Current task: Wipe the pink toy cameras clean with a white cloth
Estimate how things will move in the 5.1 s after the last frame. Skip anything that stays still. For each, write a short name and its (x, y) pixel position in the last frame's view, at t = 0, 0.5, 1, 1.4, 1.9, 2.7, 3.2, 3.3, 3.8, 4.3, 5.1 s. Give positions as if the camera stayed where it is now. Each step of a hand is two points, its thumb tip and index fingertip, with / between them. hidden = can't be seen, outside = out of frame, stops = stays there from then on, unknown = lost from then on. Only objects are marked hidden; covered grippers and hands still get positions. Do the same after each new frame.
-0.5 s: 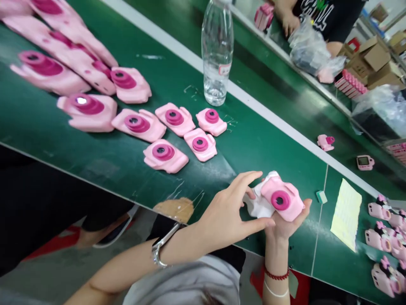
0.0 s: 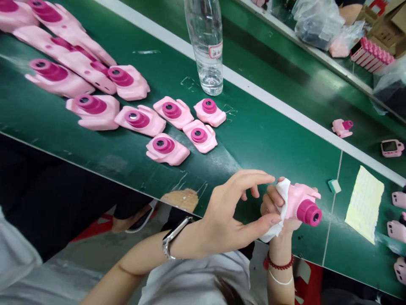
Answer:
pink toy camera: (303, 204) (293, 206) (294, 206) (292, 204) (275, 192) (267, 196) (266, 197) (261, 190) (255, 193) (259, 188) (254, 193)
white cloth: (279, 208) (269, 208) (269, 202) (270, 204) (267, 216) (268, 225) (268, 209) (259, 203) (251, 200) (251, 195) (259, 193)
left hand: (282, 217)/(275, 183) (272, 206)/(280, 176) (269, 207)/(277, 174) (284, 219)/(286, 185) (270, 213)/(263, 180) (251, 201)/(258, 187) (252, 202)/(260, 188) (247, 198)/(256, 186) (247, 196)/(250, 186) (246, 191)/(251, 185) (251, 202)/(249, 182)
right hand: (328, 191)/(282, 182) (310, 188)/(275, 190) (306, 186)/(273, 182) (304, 186)/(277, 186) (277, 183)/(275, 178) (283, 231)/(280, 220) (258, 234)/(269, 219) (252, 222)/(260, 211) (249, 204)/(242, 204) (248, 204)/(237, 204) (260, 192)/(262, 189)

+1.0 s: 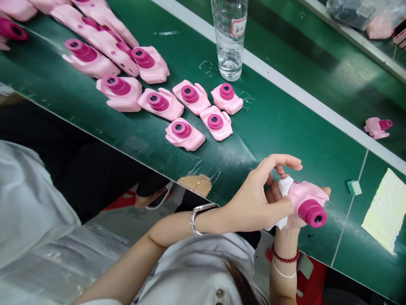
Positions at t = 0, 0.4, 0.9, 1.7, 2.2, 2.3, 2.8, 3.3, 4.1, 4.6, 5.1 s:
pink toy camera: (308, 204) (306, 202) (290, 188) (285, 191) (283, 191) (279, 184) (273, 187) (277, 183) (271, 188) (267, 187) (274, 185)
white cloth: (284, 197) (284, 199) (280, 211) (284, 220) (284, 204) (274, 196) (265, 192) (265, 188) (275, 186) (268, 182) hidden
left hand: (287, 202)/(299, 168) (302, 216)/(307, 180) (288, 207)/(283, 172) (267, 193)/(276, 180) (268, 194)/(278, 181) (262, 190)/(272, 179) (261, 188)/(264, 178) (261, 182)/(265, 177) (265, 195)/(264, 174) (256, 188)/(259, 177) (263, 193)/(262, 174)
right hand: (328, 184)/(289, 176) (326, 184)/(293, 181) (293, 178)/(290, 172) (299, 228)/(300, 216) (271, 227)/(284, 214) (265, 214)/(275, 204) (263, 196)/(256, 195) (261, 197)/(251, 195) (274, 185)/(278, 182) (253, 193)/(249, 180) unknown

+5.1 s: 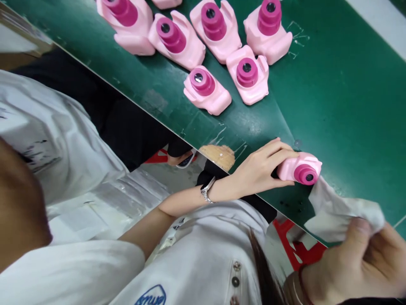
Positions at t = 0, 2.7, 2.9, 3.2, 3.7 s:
pink toy camera: (300, 169) outside stops
white cloth: hidden (350, 171) (356, 179) (359, 149) (345, 146)

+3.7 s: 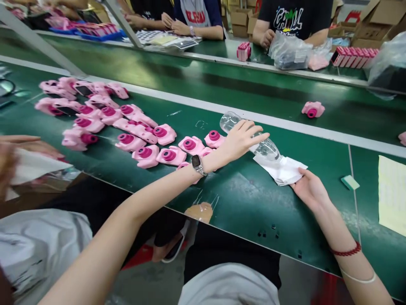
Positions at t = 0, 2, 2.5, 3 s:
white cloth: (281, 169) (281, 172) (270, 180) (255, 190)
clear plastic bottle: (250, 137) (185, 92) stops
pink toy camera: (214, 139) (214, 139) (242, 141) (237, 177)
left hand: (248, 136)/(267, 135) (216, 127)/(203, 115) (243, 153)/(243, 132) (220, 185)/(245, 168)
right hand: (295, 168)/(291, 160) (289, 170)/(289, 168) unknown

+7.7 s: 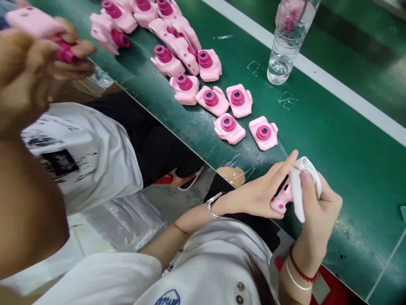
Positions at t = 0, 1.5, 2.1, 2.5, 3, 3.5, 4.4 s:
white cloth: (304, 182) (308, 203) (303, 182) (307, 178) (275, 206) (325, 200) (312, 188)
pink toy camera: (284, 193) (282, 169) (288, 180) (290, 181) (290, 183) (294, 185) (298, 186)
left hand: (288, 212)/(300, 159) (279, 145)/(289, 151) (288, 195)/(289, 162) (287, 195)/(290, 162) (285, 190)/(288, 162) (289, 200)/(294, 162) (292, 201)/(295, 160)
right hand: (306, 175)/(303, 198) (300, 198)/(295, 208) (298, 181)/(294, 181) (303, 178)/(298, 181) (283, 207)/(274, 208) (357, 201)/(342, 188) (317, 172)/(305, 169)

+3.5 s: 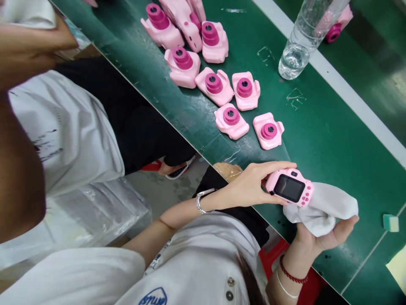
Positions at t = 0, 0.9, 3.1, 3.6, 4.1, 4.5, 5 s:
white cloth: (324, 208) (312, 195) (311, 196) (316, 199) (323, 202) (337, 220) (277, 195)
pink toy camera: (289, 187) (293, 188) outside stops
pink toy camera: (268, 130) (268, 130) hidden hidden (308, 193) (289, 182) (284, 174)
right hand: (356, 214)/(341, 199) (320, 181)/(305, 174) (306, 188)/(304, 183) unknown

